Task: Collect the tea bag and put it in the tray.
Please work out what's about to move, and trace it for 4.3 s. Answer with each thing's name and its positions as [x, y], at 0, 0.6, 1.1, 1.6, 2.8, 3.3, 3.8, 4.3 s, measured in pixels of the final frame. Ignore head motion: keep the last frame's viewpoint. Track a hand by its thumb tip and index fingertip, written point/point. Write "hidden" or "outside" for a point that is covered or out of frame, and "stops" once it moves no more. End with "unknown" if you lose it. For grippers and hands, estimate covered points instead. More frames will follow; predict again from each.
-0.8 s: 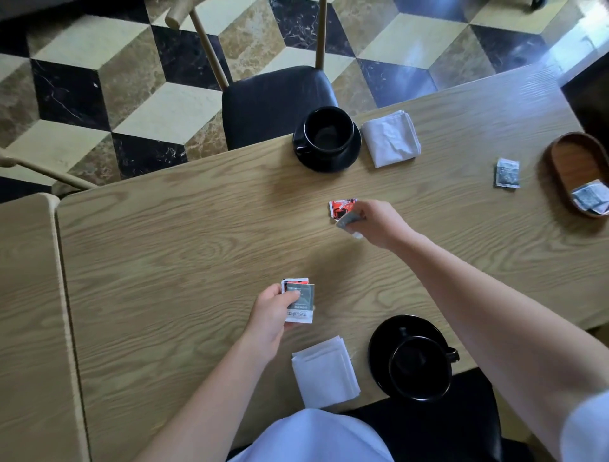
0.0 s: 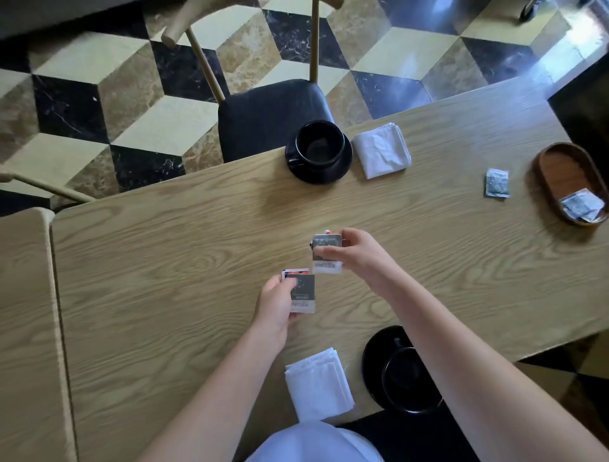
stack of tea bag packets: [300, 291] [402, 256] [407, 229] [395, 232] hidden hidden outside outside
gray and red tea packets: [327, 252] [404, 244] [405, 223] [392, 225] hidden hidden hidden hidden
gray-green and white tea bag: [497, 183] [497, 183] [497, 183] [470, 198] hidden hidden hidden outside
left hand: [296, 281]/[302, 278] [403, 238]/[414, 234] [404, 220]/[414, 210] [393, 223]/[402, 215] unknown
right hand: [314, 252]/[324, 251] [400, 246]/[414, 237] [494, 183]/[511, 191] [466, 203]/[471, 205] unknown

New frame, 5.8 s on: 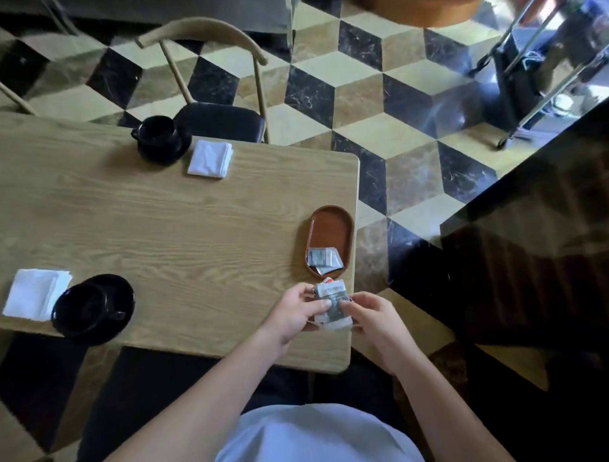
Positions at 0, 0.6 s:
stack of tea bag packets: [331, 305] [329, 237]
gray-green and white tea bag: [333, 304] [331, 233]
left hand: [328, 303]/[327, 296] [332, 242]/[330, 245]
right hand: [339, 302]/[336, 302] [333, 231]/[334, 227]

